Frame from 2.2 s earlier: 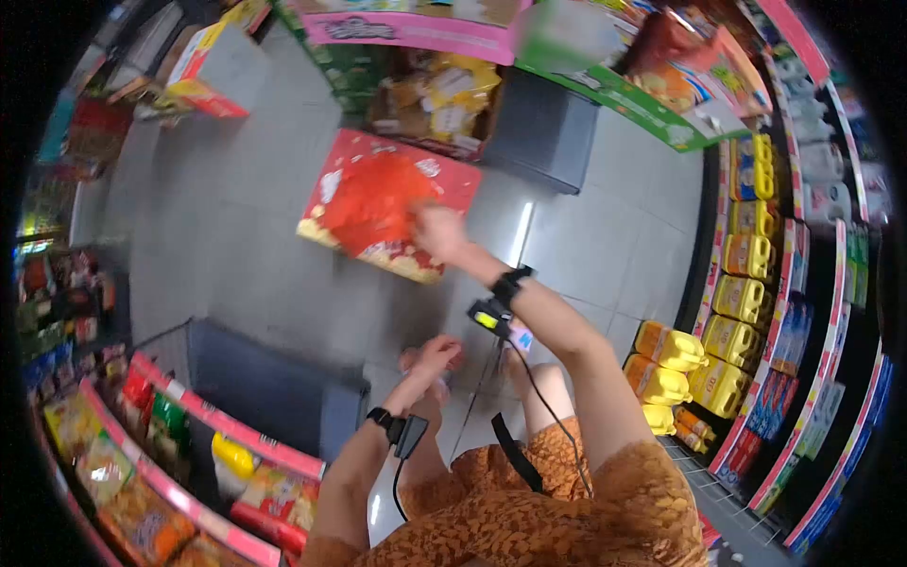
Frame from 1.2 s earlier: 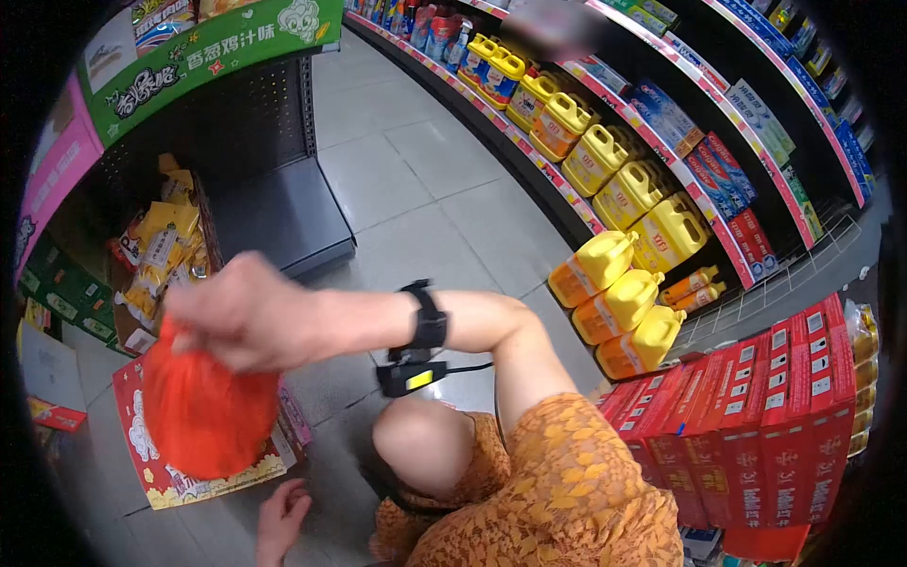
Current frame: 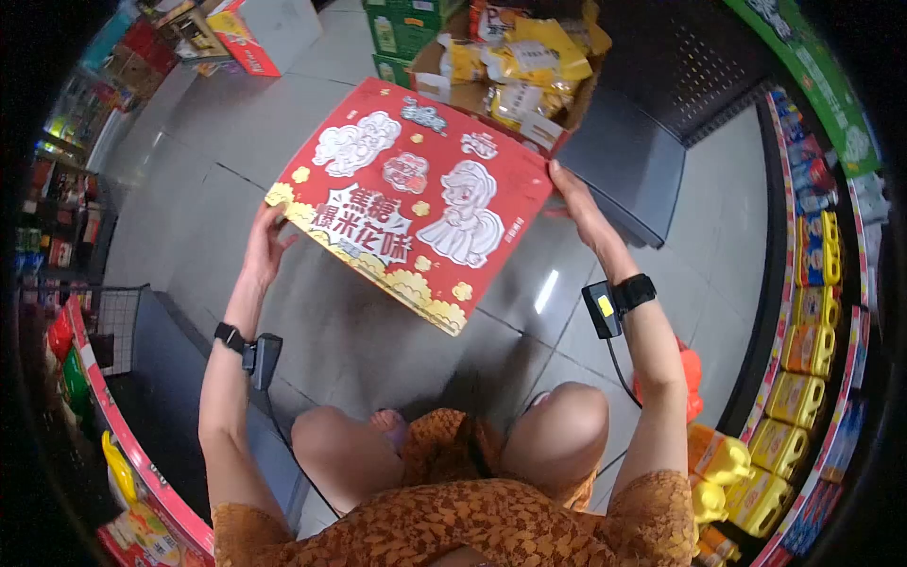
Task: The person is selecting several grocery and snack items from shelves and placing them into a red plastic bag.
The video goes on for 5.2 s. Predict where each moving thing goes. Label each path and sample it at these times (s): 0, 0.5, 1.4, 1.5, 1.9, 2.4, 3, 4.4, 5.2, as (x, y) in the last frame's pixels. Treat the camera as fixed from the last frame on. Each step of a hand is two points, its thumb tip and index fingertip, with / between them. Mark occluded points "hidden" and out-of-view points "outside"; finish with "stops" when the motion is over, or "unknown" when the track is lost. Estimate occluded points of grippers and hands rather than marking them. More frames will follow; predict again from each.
red cartoon pony carton: (407, 191) (414, 225) (409, 206) (422, 194) (624, 222) (642, 167) (641, 132) stops
pink soccer ball carton: (532, 332) (532, 332) (532, 332) (532, 332) (532, 332) (532, 332) (532, 332) (420, 234) (463, 168)
left hand: (278, 209)/(282, 195) (276, 200)/(309, 190) (312, 203)/(349, 197) (307, 194)/(347, 189) (590, 137)/(585, 129) (584, 183)/(553, 167) (600, 168)/(565, 137) (360, 264)/(382, 277) (374, 294)/(371, 284)
right hand: (552, 168)/(544, 167) (586, 198)/(559, 206) (574, 208)/(542, 204) (585, 223)/(556, 214) (682, 285)/(657, 273) (705, 252)/(685, 234) (703, 189)/(696, 182) (517, 265)/(505, 276) (571, 174)/(543, 161)

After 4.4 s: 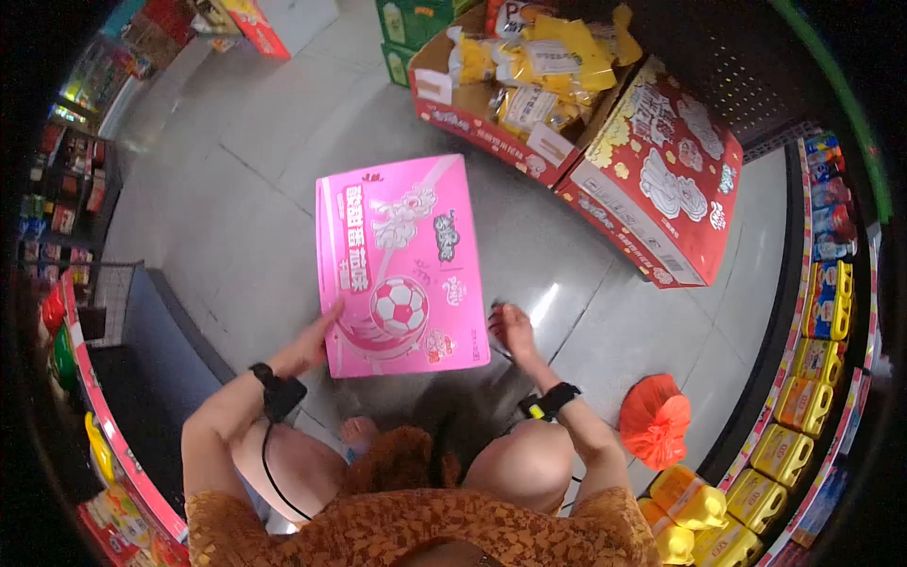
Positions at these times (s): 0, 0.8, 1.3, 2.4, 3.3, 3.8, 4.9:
pink soccer ball carton: (401, 266) (434, 244) (759, 228) (719, 160) (708, 148) stops
yellow snack packet: (548, 61) (548, 61) (548, 61) (548, 61) (545, 56) (518, 49) (574, 62)
yellow snack packet: (531, 109) (531, 109) (531, 109) (531, 109) hidden hidden (454, 60)
left hand: (335, 295)/(361, 305) (332, 364)/(336, 339) (651, 249)/(626, 154) (669, 145)/(621, 97) (465, 387)/(459, 362) (460, 376)/(454, 348) (417, 301)/(411, 281)
right hand: (507, 302)/(495, 310) (574, 246)/(542, 213) (761, 331)/(738, 300) (788, 271)/(777, 239) (505, 89)/(500, 49) (498, 111)/(467, 96) (494, 112)/(486, 95)

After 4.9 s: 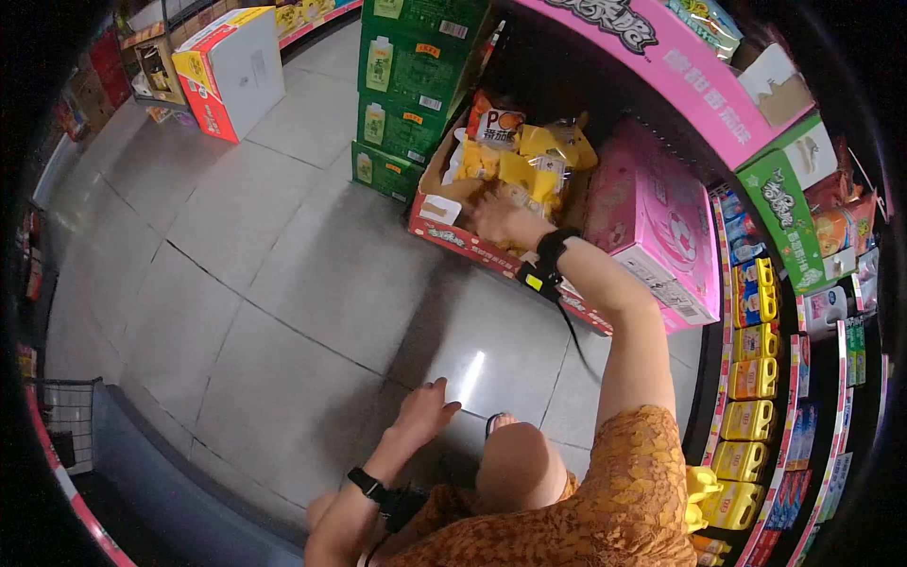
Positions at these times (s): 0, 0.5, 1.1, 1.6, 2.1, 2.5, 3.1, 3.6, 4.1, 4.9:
red plastic bag: (641, 433) (641, 433) (641, 433) (641, 433) (641, 433) (641, 433) (641, 433) (643, 435) (600, 385) (483, 481)
yellow snack packet: (496, 203) (514, 221) (514, 221) (514, 221) (517, 219) (530, 223) stops
left hand: (456, 405)/(441, 387) (442, 402)/(426, 381) (444, 407)/(428, 383) (443, 408)/(427, 383) (439, 406)/(425, 384) (445, 409)/(429, 394) (502, 425)/(495, 401) (500, 439)/(495, 412) (531, 445)/(529, 416) (501, 443)/(497, 421)
right hand: (478, 221)/(466, 203) (464, 182)/(463, 174) (474, 207)/(465, 198) (465, 206)/(457, 187) (485, 220)/(476, 192) (471, 228)/(464, 204) (666, 497)/(667, 497) (647, 451)/(654, 439) (615, 405)/(607, 392) (538, 483)/(528, 450)

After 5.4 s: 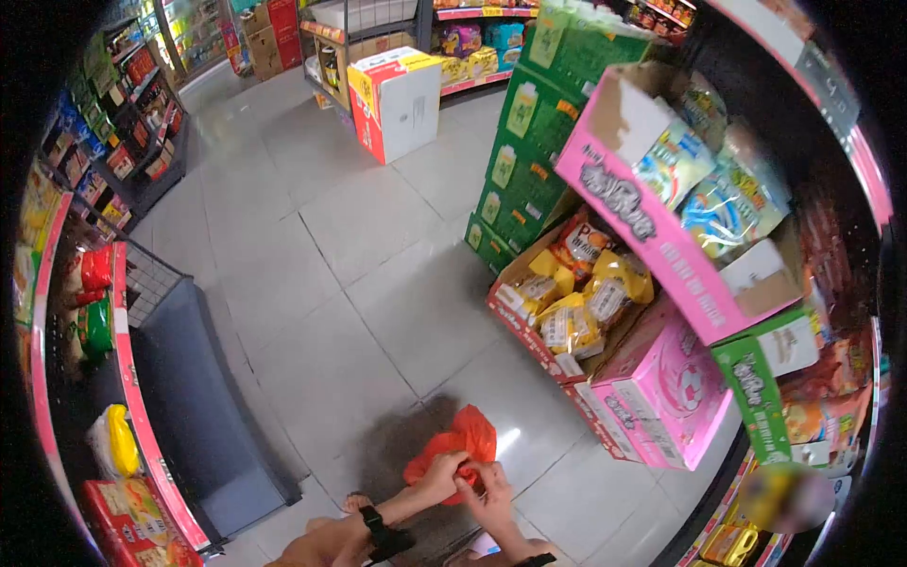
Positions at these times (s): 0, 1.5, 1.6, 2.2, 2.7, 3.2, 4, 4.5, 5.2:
red plastic bag: (453, 451) hidden hidden outside outside outside outside outside outside

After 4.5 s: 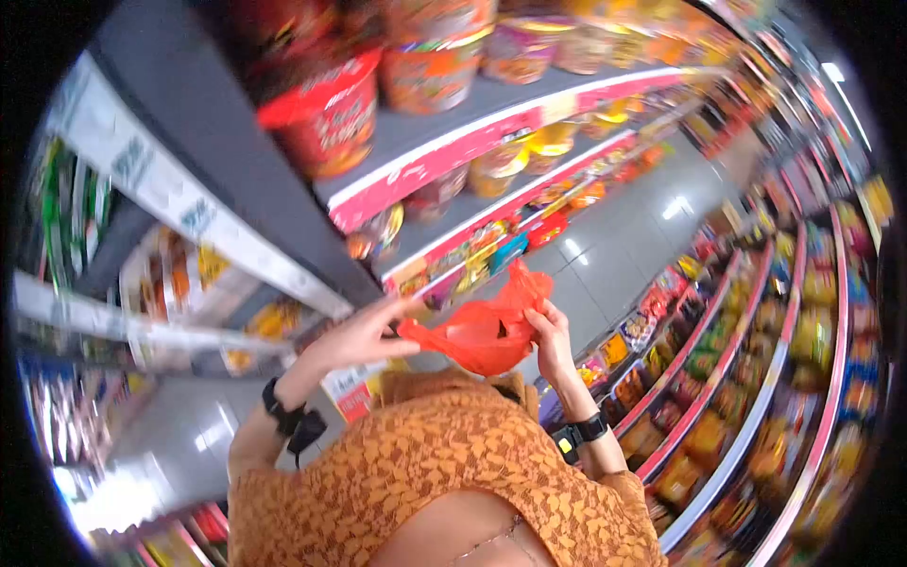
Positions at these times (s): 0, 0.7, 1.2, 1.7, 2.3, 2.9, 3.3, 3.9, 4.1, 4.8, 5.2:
red plastic bag: (485, 333) (411, 373) (379, 372) (409, 337) (445, 319) (415, 337) (390, 360) (537, 285) (450, 345) (520, 346) (547, 347)
white and blue noodle bowl: hidden (397, 381) (367, 377) hidden hidden (461, 297) (455, 290) (446, 287) (451, 279) (475, 298) (506, 299)
left hand: (418, 355)/(417, 314) (361, 402)/(369, 395) (341, 405)/(346, 398) (386, 355)/(387, 335) (433, 346)/(432, 321) (393, 342)/(395, 324) (400, 328)/(412, 313) (409, 325)/(415, 284) (443, 333)/(430, 280) (412, 319)/(430, 288) (432, 322)/(450, 288)
right hand: (528, 312)/(522, 306) (429, 337)/(424, 335) (395, 335)/(398, 337) (451, 303)/(445, 294) (419, 336)/(417, 343) (475, 306)/(480, 247) (504, 255)/(465, 270) (474, 257)/(441, 290) (484, 251)/(450, 278) (533, 335)/(522, 246) (587, 325)/(576, 235)

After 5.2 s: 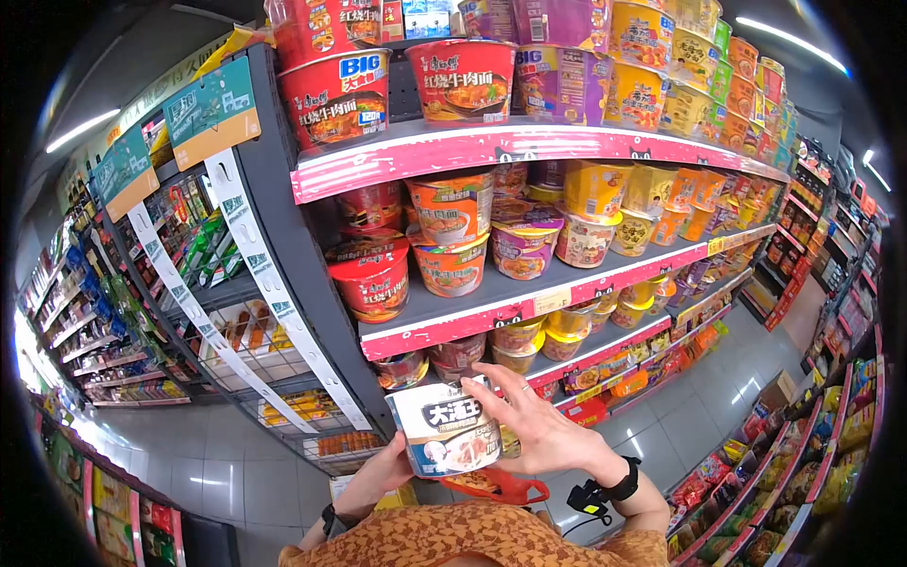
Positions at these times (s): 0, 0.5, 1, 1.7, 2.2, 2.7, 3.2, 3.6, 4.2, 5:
red plastic bag: (490, 486) (481, 484) (467, 480) (442, 485) (435, 491) (422, 500) (427, 499) (418, 502) (470, 481) (448, 476)
white and blue noodle bowl: (446, 428) (417, 430) (391, 437) (377, 434) (373, 454) (375, 463) (376, 460) (386, 446) (440, 425) (478, 40)
red noodle bowl: (463, 82) (463, 82) (469, 80) (469, 53) (523, 179) (400, 252) (361, 232) stops
left hand: (398, 431)/(430, 421) (365, 443)/(406, 421) (343, 460)/(383, 434) (334, 458)/(367, 430) (334, 468)/(360, 452) (337, 477)/(363, 458) (338, 473)/(363, 454) (344, 457)/(366, 440) (424, 462)/(406, 418) (412, 450)/(421, 415)
right hand: (494, 459)/(467, 380) (466, 460)/(429, 388) (505, 93)/(531, 49) (494, 103)/(522, 76) (624, 241)/(645, 218) (430, 241)/(447, 228) (366, 215)/(389, 200) (369, 232)/(393, 189) (448, 465)/(495, 367) (463, 40)/outside

